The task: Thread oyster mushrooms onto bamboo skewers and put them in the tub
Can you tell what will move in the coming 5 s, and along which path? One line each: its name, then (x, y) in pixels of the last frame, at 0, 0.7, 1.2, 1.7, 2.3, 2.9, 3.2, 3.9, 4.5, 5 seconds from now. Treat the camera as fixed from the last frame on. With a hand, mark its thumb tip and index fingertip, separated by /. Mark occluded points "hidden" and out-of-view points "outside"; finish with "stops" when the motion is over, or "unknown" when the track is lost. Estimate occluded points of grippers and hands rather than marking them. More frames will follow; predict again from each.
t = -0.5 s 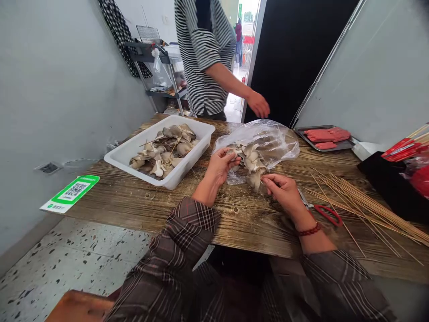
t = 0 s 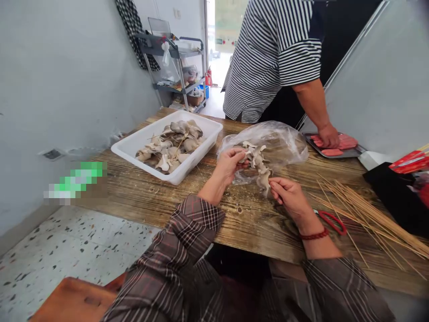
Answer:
left hand: (250, 153)/(246, 153) (250, 153)/(244, 154) (249, 154)/(243, 155) (249, 155)/(243, 155) (253, 160)/(248, 161) (257, 157)/(254, 157) (255, 157)/(248, 154) (254, 157)/(248, 154) (252, 153)/(245, 154) (252, 153)/(246, 155)
right hand: (270, 183)/(265, 184) (268, 184)/(263, 185) (268, 185)/(264, 185) (267, 183)/(263, 185) (267, 183)/(263, 184) (266, 183)/(261, 184) (265, 184)/(260, 183) (266, 180)/(260, 182) (265, 182)/(259, 183) (265, 182)/(257, 181)

